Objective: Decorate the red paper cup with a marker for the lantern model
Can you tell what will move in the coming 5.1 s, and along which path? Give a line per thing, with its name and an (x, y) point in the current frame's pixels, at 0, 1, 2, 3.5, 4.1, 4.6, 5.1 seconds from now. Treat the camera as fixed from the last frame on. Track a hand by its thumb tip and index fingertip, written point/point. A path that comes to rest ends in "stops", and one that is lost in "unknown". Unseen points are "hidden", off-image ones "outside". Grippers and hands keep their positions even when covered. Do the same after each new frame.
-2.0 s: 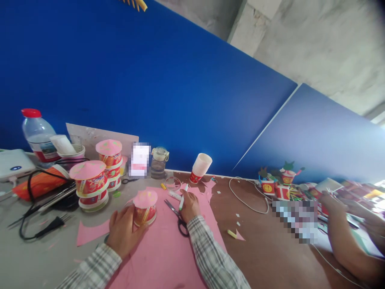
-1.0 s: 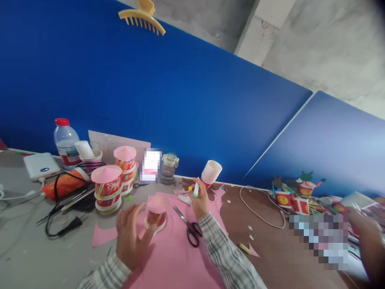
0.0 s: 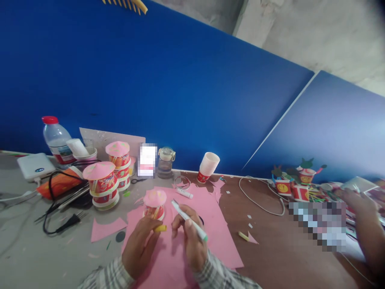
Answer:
red paper cup lantern with pink roof: (155, 206) (155, 206) (155, 206) (146, 200) (150, 203) stops
white marker with green end: (189, 221) (185, 221) (200, 202) (178, 199) stops
yellow marker cap: (161, 229) (161, 228) (182, 191) (177, 186) stops
white marker with yellow end: hidden hidden (149, 230) (151, 245) (184, 228) (187, 224) (177, 232)
left hand: (157, 234)/(164, 225) (157, 233)/(163, 224) (145, 227)/(144, 207) (150, 212)/(147, 201) (154, 216)/(151, 202) stops
right hand: (187, 220)/(180, 210) (186, 212)/(174, 222) (195, 198)/(186, 197) (154, 239)/(147, 241) (181, 214)/(175, 209) (185, 222)/(173, 216) (169, 225)/(165, 217)

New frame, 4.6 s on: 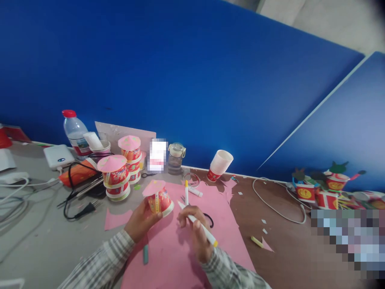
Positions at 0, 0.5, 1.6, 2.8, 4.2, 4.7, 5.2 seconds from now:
white marker with yellow end: (198, 224) (187, 231) (186, 229) (185, 231) stops
right hand: (195, 221)/(182, 214) (177, 222)/(174, 213) (177, 219)/(172, 212) (176, 221)/(170, 216) (175, 221)/(170, 216) (176, 221)/(171, 217) (174, 223)/(170, 216)

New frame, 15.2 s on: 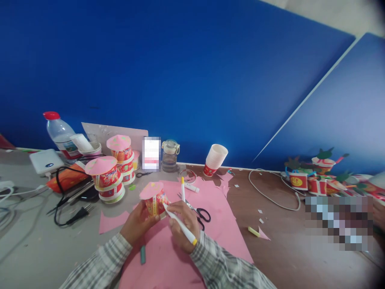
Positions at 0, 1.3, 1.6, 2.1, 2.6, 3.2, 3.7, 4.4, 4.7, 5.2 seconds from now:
right hand: (173, 217)/(166, 211) (172, 217)/(166, 210) (171, 217)/(166, 209) (172, 218)/(166, 212) (173, 219)/(166, 212) (171, 219)/(167, 213) (173, 218)/(167, 211) (175, 215)/(170, 208) (169, 222)/(165, 214) (166, 222)/(162, 212)

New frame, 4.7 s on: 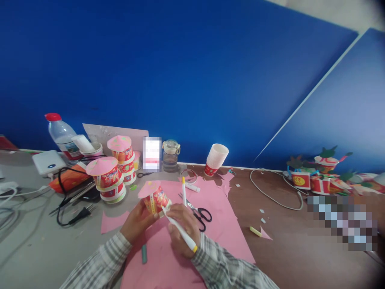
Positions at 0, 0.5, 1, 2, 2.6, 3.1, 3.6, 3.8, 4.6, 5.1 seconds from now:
white marker with yellow end: (181, 231) (178, 230) (180, 228) (188, 211) (175, 231) (171, 233) (170, 236) (169, 239) (190, 220) (188, 218)
left hand: (158, 213)/(156, 200) (159, 214)/(157, 203) (158, 214)/(157, 200) (154, 214)/(154, 199) (155, 211)/(156, 198) (149, 204)/(153, 192) (156, 213)/(158, 194) (156, 214)/(157, 196) (160, 216)/(163, 200) (161, 217)/(163, 200)
right hand: (170, 222)/(166, 214) (167, 221)/(163, 212) (171, 218)/(167, 210) (177, 207)/(180, 194) (162, 231)/(166, 213) (160, 236)/(162, 217) (159, 238)/(158, 217) (157, 241)/(155, 220) (188, 218)/(177, 207) (179, 213)/(176, 206)

